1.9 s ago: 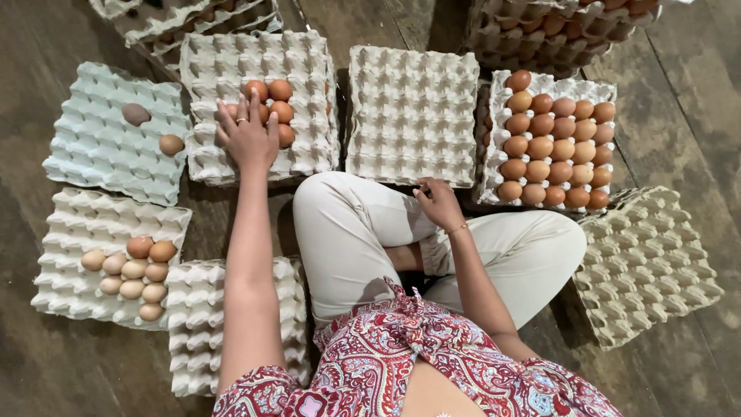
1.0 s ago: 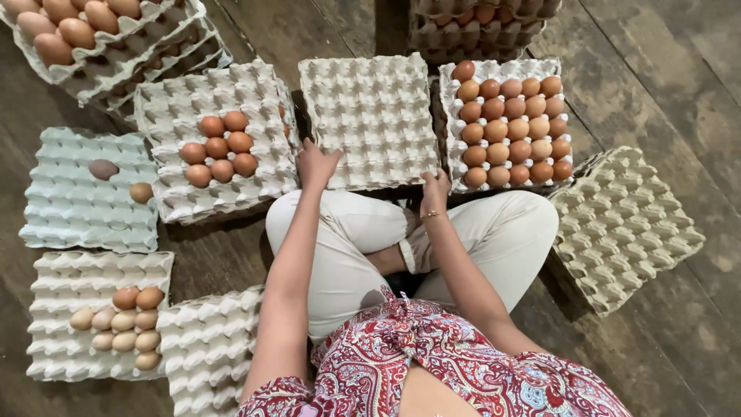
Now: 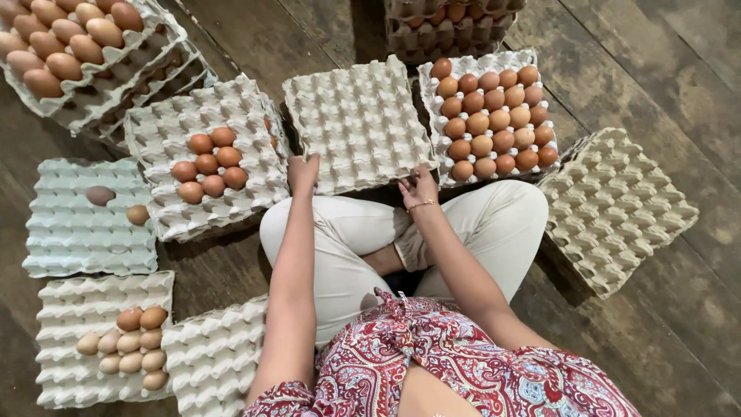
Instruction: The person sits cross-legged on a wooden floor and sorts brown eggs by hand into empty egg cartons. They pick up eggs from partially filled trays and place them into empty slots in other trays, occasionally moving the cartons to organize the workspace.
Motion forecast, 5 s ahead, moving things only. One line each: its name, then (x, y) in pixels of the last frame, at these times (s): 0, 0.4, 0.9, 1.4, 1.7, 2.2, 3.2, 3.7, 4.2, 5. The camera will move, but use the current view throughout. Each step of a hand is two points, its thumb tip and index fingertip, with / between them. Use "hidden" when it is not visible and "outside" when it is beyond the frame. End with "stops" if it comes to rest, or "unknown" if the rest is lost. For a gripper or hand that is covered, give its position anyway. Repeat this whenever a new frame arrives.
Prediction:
grey egg tray: (359, 125) (347, 107) (327, 110) (606, 163) (646, 216) (619, 209) (608, 211) stops
beige egg tray: hidden hidden hidden (365, 132) (369, 131) (368, 118) (334, 172) (195, 407) (224, 397) (204, 396)
left hand: (316, 155)/(301, 159) (297, 133)/(301, 148) (286, 160)/(293, 177) (320, 163)/(315, 158) (330, 165)/(309, 154) (339, 155)/(314, 131) (286, 237)/(255, 213) outside outside outside
right hand: (413, 165)/(413, 168) (396, 141)/(401, 138) (431, 160)/(435, 153) (610, 236)/(609, 234) (620, 282)/(619, 277) (617, 278)/(604, 293) (414, 197)/(417, 172) (259, 369)/(254, 359) (284, 406)/(289, 396) (244, 336)/(227, 322)

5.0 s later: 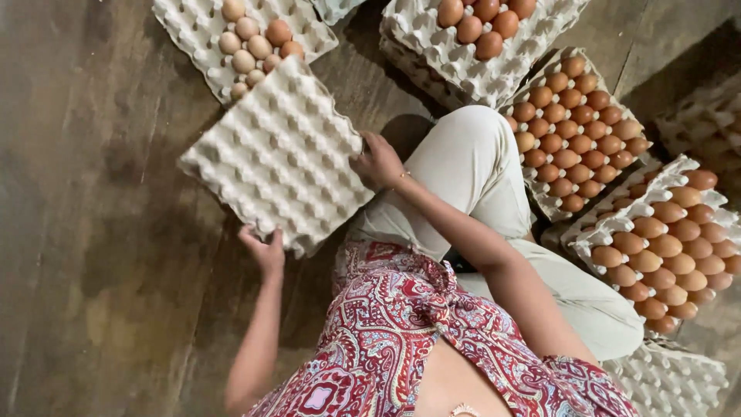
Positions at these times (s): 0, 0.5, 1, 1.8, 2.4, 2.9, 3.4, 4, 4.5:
beige egg tray: (281, 154) (301, 164) (309, 163) (318, 175) stops
brown egg: (509, 124) (509, 124) (509, 124) hidden hidden (592, 140) (546, 112) (499, 81) (495, 80)
left hand: (280, 225)/(251, 222) (292, 230)/(267, 230) (304, 224)/(269, 225) (557, 139)/(566, 125) (528, 145)/(521, 123) (601, 131)/(608, 144) (562, 89)/(561, 91) (513, 94)/(513, 68) (505, 93)/(505, 70)
right hand: (355, 157)/(357, 132) (354, 166)/(359, 134) (355, 161)/(361, 130) (631, 274)/(636, 264) (595, 243)/(597, 236) (578, 231)/(579, 225) (562, 230)/(562, 222) (556, 221)/(556, 213) (566, 193)/(575, 185)

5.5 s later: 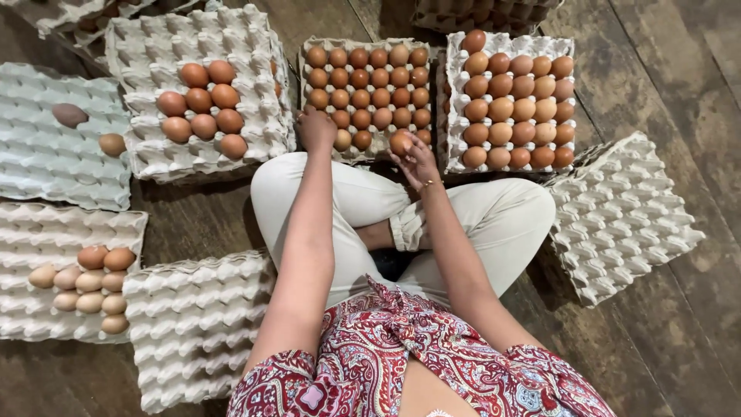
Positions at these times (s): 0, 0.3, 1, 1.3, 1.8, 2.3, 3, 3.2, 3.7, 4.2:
brown egg: (401, 142) (400, 151) (398, 159) (394, 154) (377, 151) (290, 124) (252, 115) stops
brown egg: (318, 100) (319, 98) (324, 116) (324, 112) (233, 133) (204, 150) stops
left hand: (328, 118)/(310, 111) (329, 116)/(311, 110) (310, 89)/(320, 99) (326, 94)/(316, 95) (198, 122)/(219, 118) (216, 152)/(188, 136) (241, 122)/(212, 99) (262, 119)/(250, 94) (261, 116)/(249, 100) (262, 118)/(250, 101)
right hand: (403, 143)/(405, 130) (393, 150)/(398, 141) (413, 131)/(396, 151) (395, 141)/(392, 141) (382, 136)/(376, 138) (291, 121)/(296, 108) (262, 129)/(251, 108) (266, 126)/(254, 109) (331, 115)/(346, 94) (330, 103)/(347, 97)

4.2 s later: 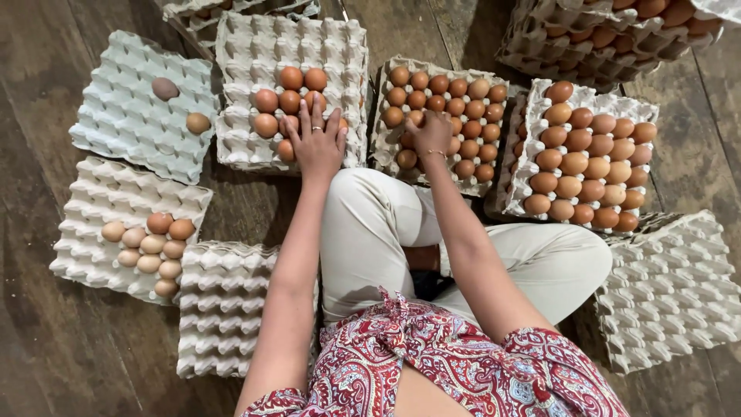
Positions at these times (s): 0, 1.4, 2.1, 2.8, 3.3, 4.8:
light brown egg: (417, 118) (339, 141) (338, 148) stops
brown egg: (411, 136) (411, 136) (411, 136) (411, 136) (409, 136) (392, 146)
left hand: (347, 127)/(339, 109) (325, 119)/(342, 126) (344, 156)/(337, 135) (343, 160)/(341, 141) (346, 159)/(338, 140) (402, 155)/(393, 131)
right hand: (405, 120)/(422, 117) (397, 148)/(388, 149) (427, 156)/(416, 155) (416, 150)/(417, 145) (403, 145)/(420, 132) (384, 158)/(396, 133)

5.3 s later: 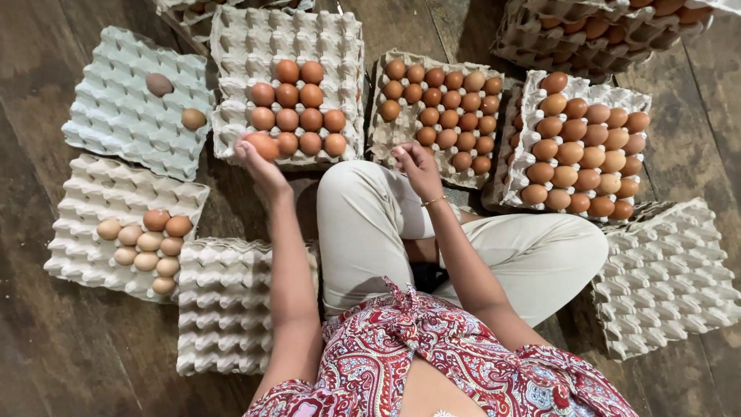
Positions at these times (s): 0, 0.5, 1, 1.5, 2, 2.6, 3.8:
brown egg: (428, 116) (428, 116) (428, 114) (426, 110) (401, 121) (378, 97) (325, 82)
left hand: (236, 134)/(241, 128) (267, 144)/(251, 134) (262, 142)/(227, 130) (373, 131)/(370, 112) (388, 112)/(403, 121) (374, 116)/(356, 95) (336, 111)/(328, 82)
right hand: (398, 148)/(394, 146) (408, 160)/(412, 156) (420, 121)/(435, 116) (416, 114)/(433, 102) (404, 127)/(412, 105) (373, 102)/(385, 84) (403, 96)/(401, 75)

